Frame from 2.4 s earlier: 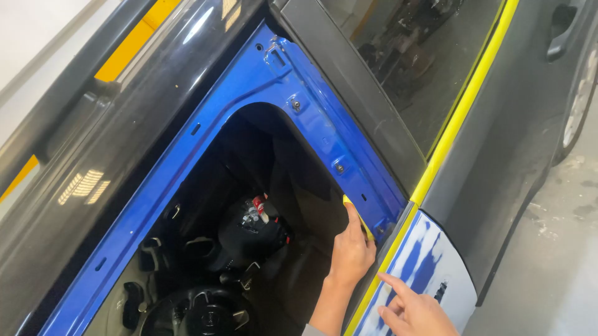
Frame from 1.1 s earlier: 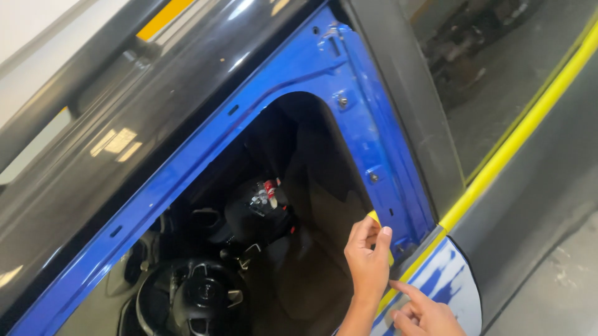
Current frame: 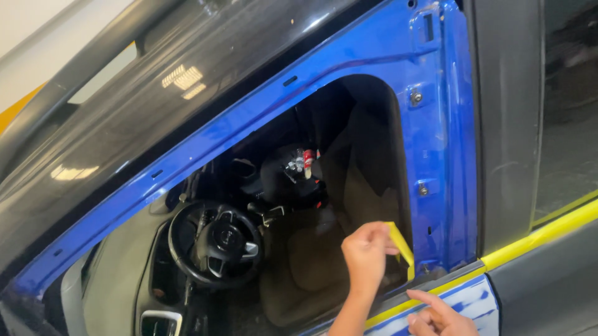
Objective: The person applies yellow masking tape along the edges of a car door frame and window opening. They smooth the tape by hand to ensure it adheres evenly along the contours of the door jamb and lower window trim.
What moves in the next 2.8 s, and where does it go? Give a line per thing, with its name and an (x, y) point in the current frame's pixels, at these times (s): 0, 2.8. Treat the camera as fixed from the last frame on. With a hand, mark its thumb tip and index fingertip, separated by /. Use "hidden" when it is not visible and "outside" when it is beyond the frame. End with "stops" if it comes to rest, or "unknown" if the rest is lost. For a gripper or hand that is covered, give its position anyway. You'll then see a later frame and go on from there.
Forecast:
left hand: (383, 230)/(390, 229) (196, 211)/(192, 201)

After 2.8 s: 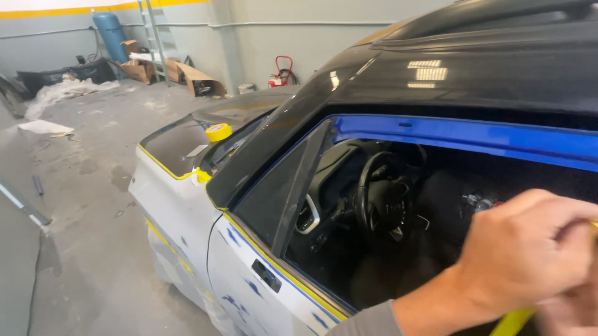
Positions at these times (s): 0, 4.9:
long strip of yellow masking tape: (512, 323) (490, 197)
left hand: (575, 223)/(587, 212) (387, 208)/(390, 165)

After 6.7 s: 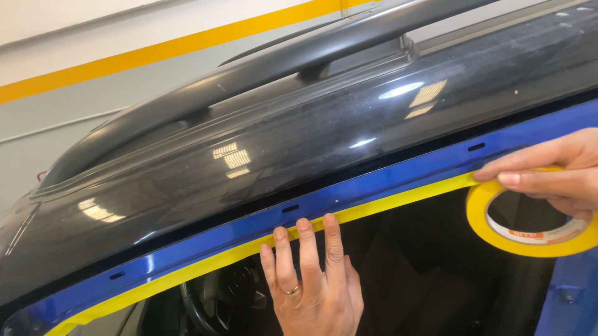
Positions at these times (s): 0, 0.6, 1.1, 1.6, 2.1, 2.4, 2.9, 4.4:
yellow masking tape roll: (531, 211) (518, 212) outside outside (583, 212) (572, 213) (562, 218) (532, 239)
long strip of yellow masking tape: (280, 237) (288, 236) (326, 228) (318, 221) (340, 207) (342, 200) stops
left hand: (343, 262)/(331, 219) (436, 221)/(441, 179) (406, 229)/(427, 192) (424, 215)/(449, 176) (464, 171)/(471, 152) (449, 169)/(466, 150) (455, 167)/(472, 149) (465, 179)/(479, 159)
right hand: (509, 182)/(482, 178) (487, 183)/(464, 188) (594, 200)/(559, 187) (564, 173)/(533, 169) (538, 174)/(513, 176) (529, 177)/(504, 178) (522, 181)/(494, 183) (512, 206)/(483, 195)

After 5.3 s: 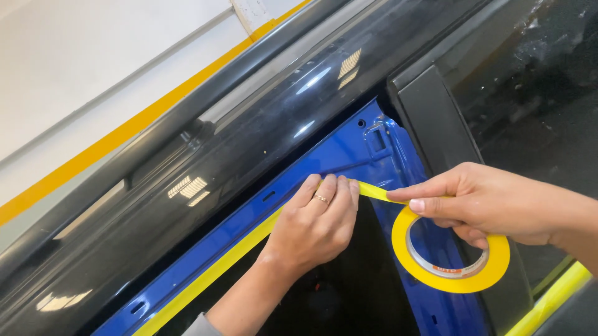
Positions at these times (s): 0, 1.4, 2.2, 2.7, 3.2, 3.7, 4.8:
yellow masking tape roll: (450, 247) (406, 268) (447, 328) (471, 333) outside hidden hidden
long strip of yellow masking tape: (250, 241) (263, 223) (252, 229) (252, 228) (262, 211) (267, 206) (262, 206)
left hand: (354, 193)/(352, 178) (358, 204)/(361, 188) (352, 200)/(356, 187) (355, 198)/(357, 191) (353, 206)/(363, 190) (352, 208)/(366, 190) (363, 255)/(374, 236)
right hand: (417, 208)/(392, 208) (400, 233)/(378, 213) (436, 327)/(431, 288) (440, 301)/(426, 282) (421, 300)/(404, 278) (385, 306)/(377, 276) (384, 303)/(378, 274)

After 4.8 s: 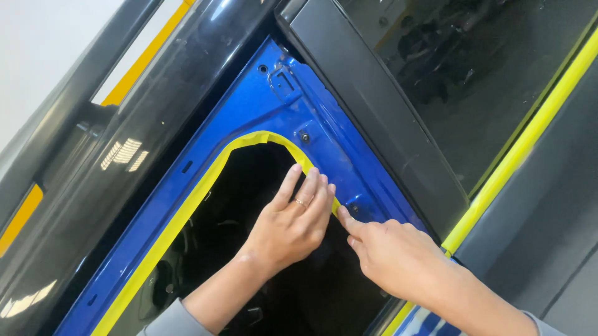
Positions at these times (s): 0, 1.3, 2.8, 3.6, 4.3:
yellow masking tape roll: hidden hidden (448, 328) (430, 302) (432, 299)
long strip of yellow masking tape: (210, 175) (210, 157) (208, 150) (216, 143) (218, 147)
left hand: (320, 202)/(327, 181) (314, 188)/(321, 168) (357, 257)/(361, 250) (388, 255)/(371, 244) (382, 261)/(357, 245)
right hand: (350, 242)/(343, 217) (393, 291)/(383, 260) (406, 288)/(406, 278) (405, 292)/(407, 274) (408, 287)/(413, 275)

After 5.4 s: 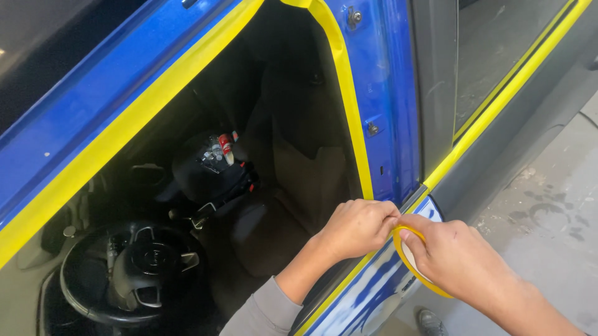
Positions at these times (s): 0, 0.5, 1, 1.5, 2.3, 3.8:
yellow masking tape roll: (422, 261) (435, 296) (442, 302) (410, 284) (411, 323) (435, 335)
long strip of yellow masking tape: (182, 73) (192, 66) (195, 64) (187, 71) (186, 61) (181, 51)
left hand: (394, 217)/(393, 221) (376, 214)/(378, 219) (387, 250)/(397, 238) (378, 251)/(394, 236) (368, 221)/(348, 206) (380, 226)/(350, 199)
right hand: (408, 235)/(406, 228) (415, 262)/(414, 273) (423, 272)/(411, 260) (394, 246)/(388, 253) (399, 271)/(383, 283) (422, 287)/(402, 291)

